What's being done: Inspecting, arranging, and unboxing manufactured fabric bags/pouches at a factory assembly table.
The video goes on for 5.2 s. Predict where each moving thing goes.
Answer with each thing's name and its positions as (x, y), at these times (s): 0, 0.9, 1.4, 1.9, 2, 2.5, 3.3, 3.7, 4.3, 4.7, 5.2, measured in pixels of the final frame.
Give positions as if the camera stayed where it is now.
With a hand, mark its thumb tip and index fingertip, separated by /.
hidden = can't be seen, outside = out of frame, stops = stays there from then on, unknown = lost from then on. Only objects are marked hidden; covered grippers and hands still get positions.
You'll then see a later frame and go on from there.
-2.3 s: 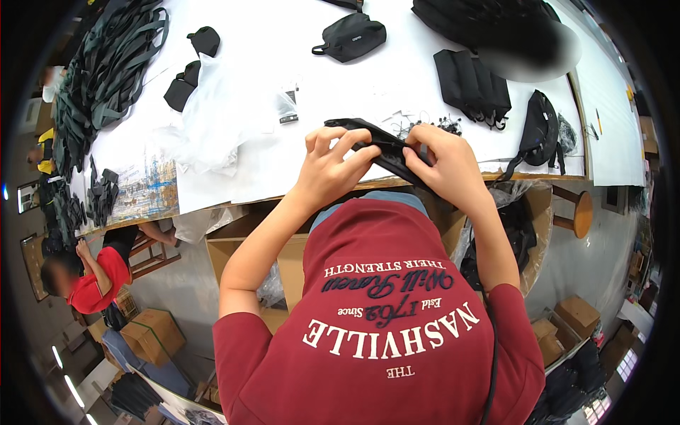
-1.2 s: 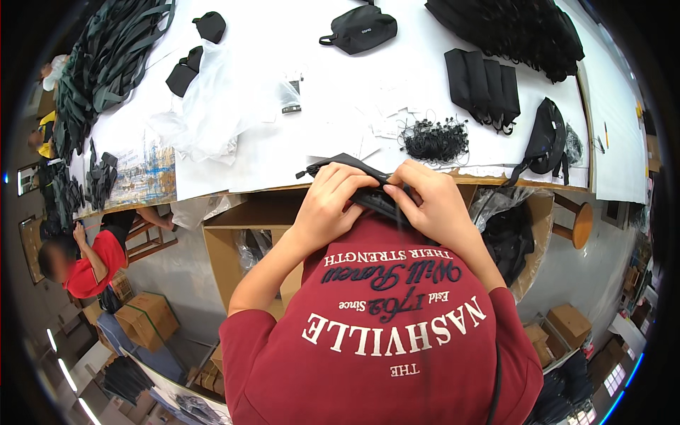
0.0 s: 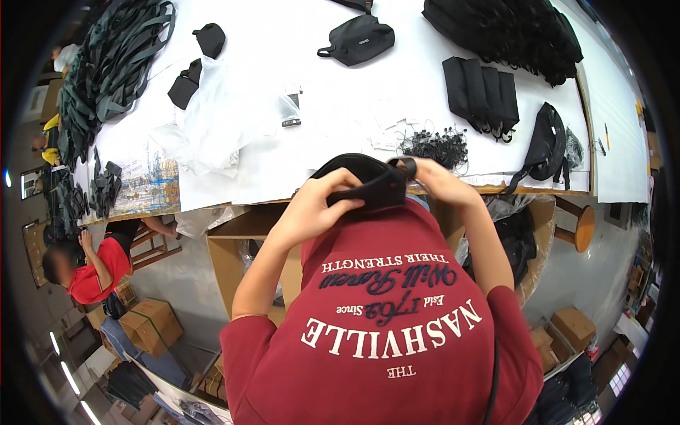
black zippered pouch with loop: (367, 181) (355, 182) (407, 206) (441, 195) (454, 203) (469, 176) (472, 159) (458, 153) (459, 126) (485, 149) (485, 156)
black and white hang tag: hidden (478, 126) (466, 117) (492, 131) (487, 138) (484, 145) (478, 155) hidden hidden hidden hidden
left hand: (358, 202)/(357, 191) (331, 195)/(334, 186) (398, 220)/(395, 212) (427, 212)/(418, 201) (442, 214)/(437, 203) (459, 174)/(455, 167) (464, 150)/(466, 143) (409, 116)/(392, 98) (455, 126)/(443, 115) (474, 129)/(441, 98) (477, 108)/(473, 105)
right hand: (401, 169)/(384, 168) (488, 127)/(484, 131) (460, 118)/(449, 122) (499, 120)/(492, 127) (493, 132)/(488, 137) (482, 190)/(479, 180) (484, 181)/(482, 174) (481, 181)/(480, 172) (495, 160)/(491, 143) (494, 136)/(489, 131) (518, 125)/(522, 108)

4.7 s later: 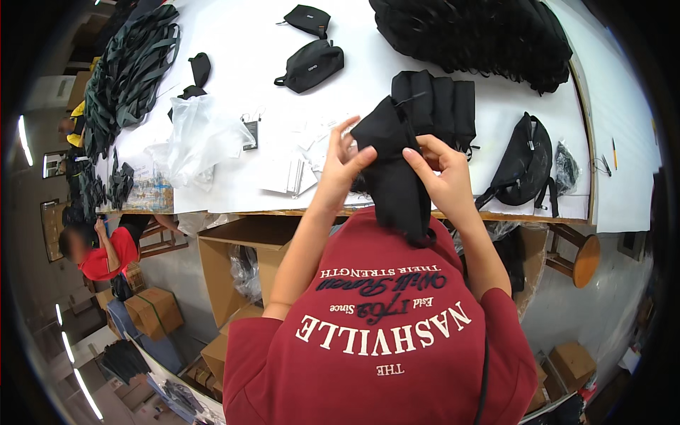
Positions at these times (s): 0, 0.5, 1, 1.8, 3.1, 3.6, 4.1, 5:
black zippered pouch with loop: (397, 170) (383, 179) (340, 157) (383, 181) (383, 256) (414, 203) (480, 112) (482, 113)
left hand: (374, 150)/(356, 120) (366, 128)/(370, 124) (309, 87)/(317, 87) (350, 196)/(345, 145) (339, 249)/(338, 231) (311, 205)/(312, 198) (290, 182)/(259, 164) (282, 178)/(252, 160)
right hand: (406, 156)/(406, 150) (407, 140)/(415, 118) (392, 200)/(389, 194) (425, 173)/(408, 172) (434, 252)/(429, 230) (460, 193)/(465, 194) (486, 126)/(490, 129) (405, 150)/(408, 151)

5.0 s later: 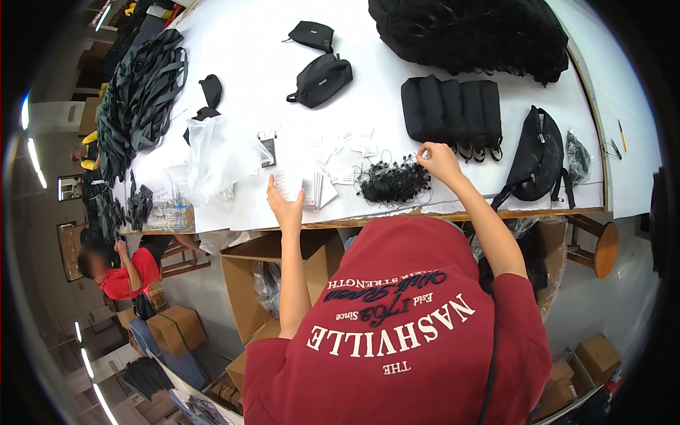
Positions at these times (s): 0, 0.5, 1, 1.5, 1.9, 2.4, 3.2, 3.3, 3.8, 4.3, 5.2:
black zippered pouch with loop: (323, 81) (323, 81) (323, 81) (323, 81) (323, 81) (323, 81) (372, 131) (383, 140) (379, 162) (381, 172) (381, 173)
black and white hang tag: (288, 187) (293, 179) (393, 198) (397, 200) (392, 211) (389, 160) (400, 153) (399, 157) (395, 180) (390, 209) hidden
black string tag fastener: (423, 158) (424, 156) (408, 186) (408, 181) (406, 193) (388, 137) (392, 158) (392, 164) (384, 181) (397, 188) (395, 194)
left hand: (302, 191)/(271, 175) (300, 182)/(289, 171) (397, 202)/(393, 190) (398, 201)/(395, 190) (389, 190)/(392, 192) (376, 132)/(376, 124) (382, 154)/(387, 149) (382, 164)/(390, 161) (375, 180)/(374, 178) (387, 194)/(384, 192) (389, 202)/(384, 201)
right hand: (420, 156)/(423, 156) (431, 159)/(434, 155) (413, 193)/(416, 190) (413, 187)/(418, 182) (405, 197)/(408, 193) (397, 164)/(399, 166) (397, 165)/(400, 166) (399, 170)/(402, 171) (393, 190)/(395, 184) (407, 189)/(401, 180) (401, 194)/(399, 185)

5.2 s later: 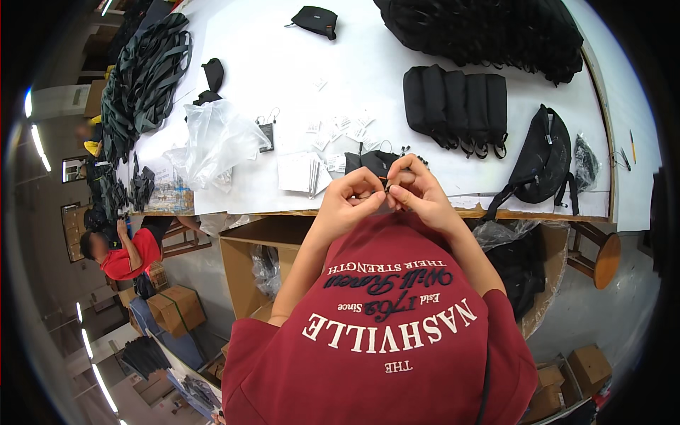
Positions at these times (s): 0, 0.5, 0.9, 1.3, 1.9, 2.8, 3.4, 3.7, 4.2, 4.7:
black zippered pouch with loop: (372, 166) (375, 167) (376, 179) (398, 161) (391, 187) (378, 217) (378, 206) (383, 200) (377, 193) (383, 185)
black and white hang tag: hidden hidden hidden (429, 222) (429, 215) (429, 202) hidden hidden hidden (420, 205)
left hand: (380, 196)/(375, 195) (385, 197)/(382, 197) (431, 234)/(425, 229) (374, 190)/(378, 176) (372, 220)/(388, 207) (355, 231)/(369, 220) (376, 234)/(392, 214) (372, 232)/(389, 211) (389, 228)/(418, 212) (362, 210)/(354, 197)
right hand: (392, 189)/(391, 179) (392, 194)/(395, 182) (379, 199)/(394, 175) (421, 176)/(425, 170) (432, 176)/(434, 170) (416, 229)/(412, 218) (414, 189)/(409, 180) (417, 191)/(414, 183) (412, 189)/(407, 178) (428, 230)/(417, 192)

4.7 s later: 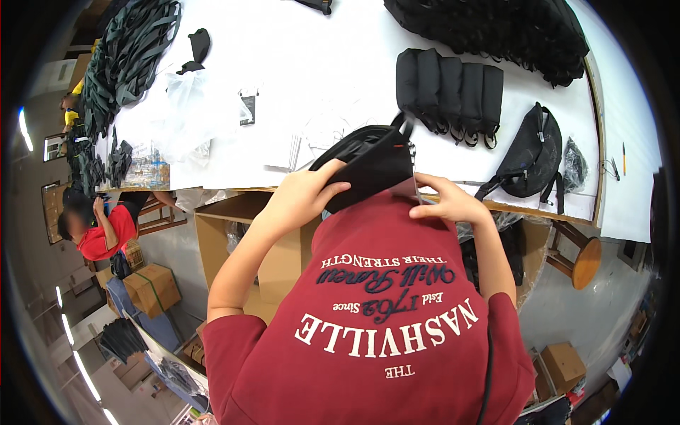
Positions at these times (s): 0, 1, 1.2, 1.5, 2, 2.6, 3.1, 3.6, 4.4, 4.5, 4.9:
black zippered pouch with loop: (368, 165) (369, 164) (378, 165) (394, 170) (394, 165) (389, 160) (388, 153) (356, 127) (352, 116) stops
black and white hang tag: (405, 188) (477, 113) (444, 120) (415, 140) hidden hidden hidden hidden hidden hidden hidden
small white desiccant packet: hidden hidden hidden hidden hidden (334, 107) (370, 108) (366, 120) hidden hidden hidden
left hand: (344, 189)/(336, 175) (356, 177)/(351, 168) (366, 175)/(364, 166) (377, 175)/(376, 168) (388, 169)/(386, 162) (341, 118)/(338, 103) (368, 113)/(363, 109) (346, 135)/(363, 124) (350, 115)/(346, 99) stops
right hand: (412, 214)/(403, 175) (493, 119)/(494, 114) (459, 129)/(459, 113) (432, 138)/(434, 123) (397, 164)/(396, 153) (402, 182)/(401, 170) (411, 176)/(406, 164) (387, 154)/(394, 141) (424, 165)/(413, 146) (423, 164)/(410, 145) (420, 166)/(409, 155)

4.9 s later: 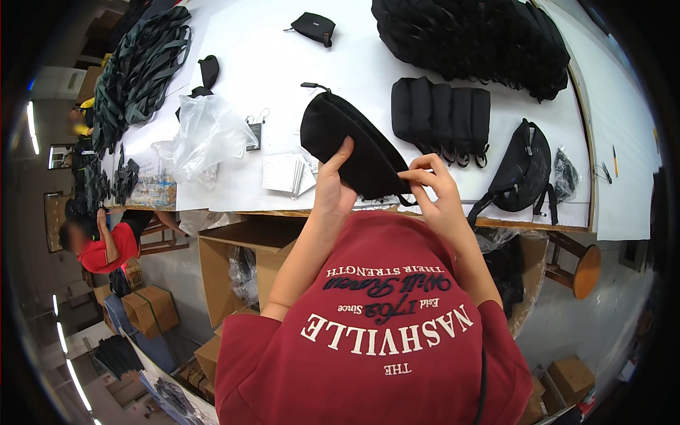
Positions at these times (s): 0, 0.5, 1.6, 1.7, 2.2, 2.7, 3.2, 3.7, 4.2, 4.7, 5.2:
black zippered pouch with loop: (353, 145) (386, 177) (375, 182) (374, 179) (360, 157) (358, 155) (336, 144) (336, 144) (342, 147) (339, 146) (329, 145)
left hand: (348, 139)/(347, 127) (394, 169)/(390, 149) (377, 148)/(388, 153) (373, 144)/(385, 149) (358, 125)/(369, 127) (355, 125)/(367, 125) (326, 116)/(338, 114) (328, 116)/(337, 113) (334, 117)/(345, 114) (330, 119)/(339, 115) (317, 117)/(328, 112)
right hand: (414, 185)/(404, 174) (425, 139)/(417, 118) (411, 151)/(412, 148) (400, 170)/(403, 166) (385, 205)/(387, 200) (381, 198)/(386, 185) (382, 224)/(388, 220) (393, 196)/(395, 182) (389, 208)/(386, 202) (388, 199)/(393, 190) (379, 215)/(385, 205)

